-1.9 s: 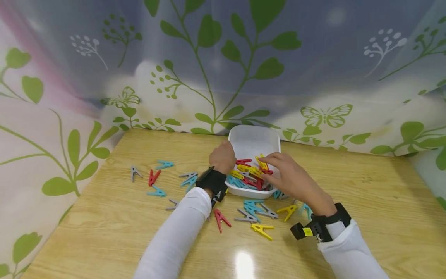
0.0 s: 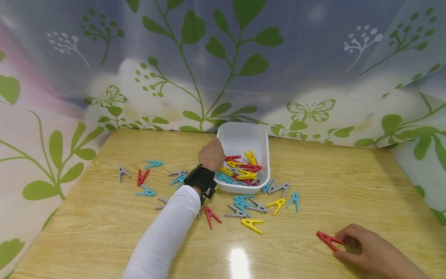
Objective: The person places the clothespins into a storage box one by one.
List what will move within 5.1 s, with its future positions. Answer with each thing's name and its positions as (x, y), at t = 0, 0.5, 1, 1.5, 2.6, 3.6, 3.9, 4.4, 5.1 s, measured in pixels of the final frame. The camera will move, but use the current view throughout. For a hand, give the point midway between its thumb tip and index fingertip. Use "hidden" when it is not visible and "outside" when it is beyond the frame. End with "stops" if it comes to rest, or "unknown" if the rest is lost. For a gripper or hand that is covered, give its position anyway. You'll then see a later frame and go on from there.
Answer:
red clothespin: (329, 240) (327, 229) (307, 181) (265, 153) (230, 147) stops
light blue clothespin: (293, 201) (293, 201) (293, 201) (293, 201) (293, 201) (296, 197) (296, 197) (291, 166) hidden
right hand: (329, 241) (327, 231) (306, 184) (266, 157) (283, 171) (294, 203) (296, 202) (288, 171) (258, 154)

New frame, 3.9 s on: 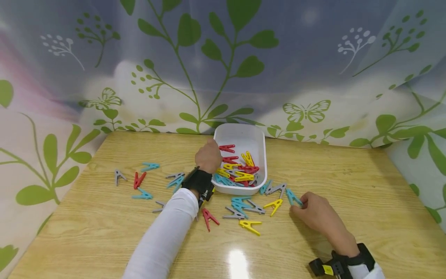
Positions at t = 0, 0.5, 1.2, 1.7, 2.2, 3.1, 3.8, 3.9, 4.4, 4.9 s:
light blue clothespin: (293, 198) (288, 166) hidden hidden hidden hidden hidden hidden hidden hidden
gray clothespin: (279, 189) (279, 189) (279, 189) (279, 189) (280, 190) (288, 198) (290, 192) (290, 184) (258, 155) hidden
right hand: (293, 202) (285, 172) (255, 155) (277, 175) (276, 192) (277, 198) (278, 190) (277, 182) (250, 155) (269, 162)

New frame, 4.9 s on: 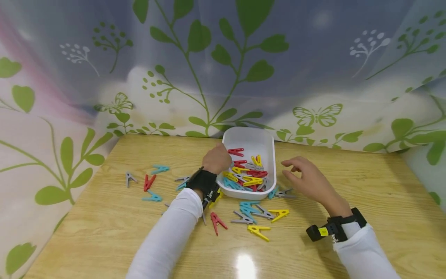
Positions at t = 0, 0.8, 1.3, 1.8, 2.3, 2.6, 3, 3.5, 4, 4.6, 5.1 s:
gray clothespin: (284, 194) (284, 193) (284, 193) (289, 164) hidden hidden hidden hidden hidden hidden hidden
light blue clothespin: (272, 194) (272, 194) (272, 194) (272, 194) (272, 194) (272, 194) (275, 191) (275, 190) (283, 188) (273, 157) hidden
right hand: (278, 167) (284, 190) (285, 190) (288, 166) (254, 155) (274, 160) (274, 177) (274, 184) (284, 184) (275, 159) (260, 167)

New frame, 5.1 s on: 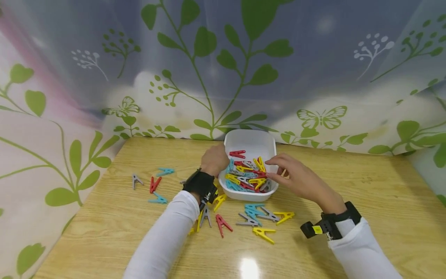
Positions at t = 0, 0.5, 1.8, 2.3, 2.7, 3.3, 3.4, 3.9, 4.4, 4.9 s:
yellow clothespin: (284, 216) (284, 216) (288, 189) (260, 182) stops
gray clothespin: (269, 215) (269, 215) (269, 215) (269, 215) (269, 215) (269, 215) (266, 215) (267, 213) (274, 205) (271, 162)
right hand: (265, 169) (274, 207) (279, 188) (259, 163) (267, 173) (267, 206) (264, 210) (260, 211) (264, 203) (262, 164)

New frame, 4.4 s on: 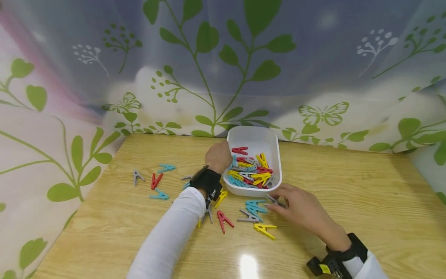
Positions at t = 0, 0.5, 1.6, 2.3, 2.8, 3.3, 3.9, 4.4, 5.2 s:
gray clothespin: (275, 201) (273, 158) (258, 153) stops
yellow clothespin: (264, 229) (264, 229) (264, 229) (265, 230) (267, 203) (262, 153) (242, 154) stops
right hand: (266, 199) (264, 160) (266, 224) (267, 229) (270, 203) (263, 155) (263, 179) (261, 214) (262, 213)

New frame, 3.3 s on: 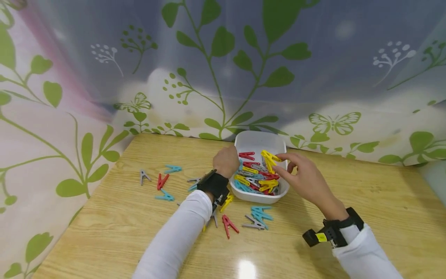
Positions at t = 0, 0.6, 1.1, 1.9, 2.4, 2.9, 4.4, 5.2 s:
yellow clothespin: (270, 159) (249, 159) stops
light blue clothespin: (260, 216) (260, 216) (260, 216) (262, 220) (267, 218) (275, 161) hidden hidden
light blue clothespin: (261, 209) (261, 209) (261, 209) (261, 209) (261, 209) (261, 209) (260, 210) (262, 220)
right hand: (272, 162) (270, 185) (267, 221) (268, 220) (271, 219) (278, 169) (266, 211) (267, 218)

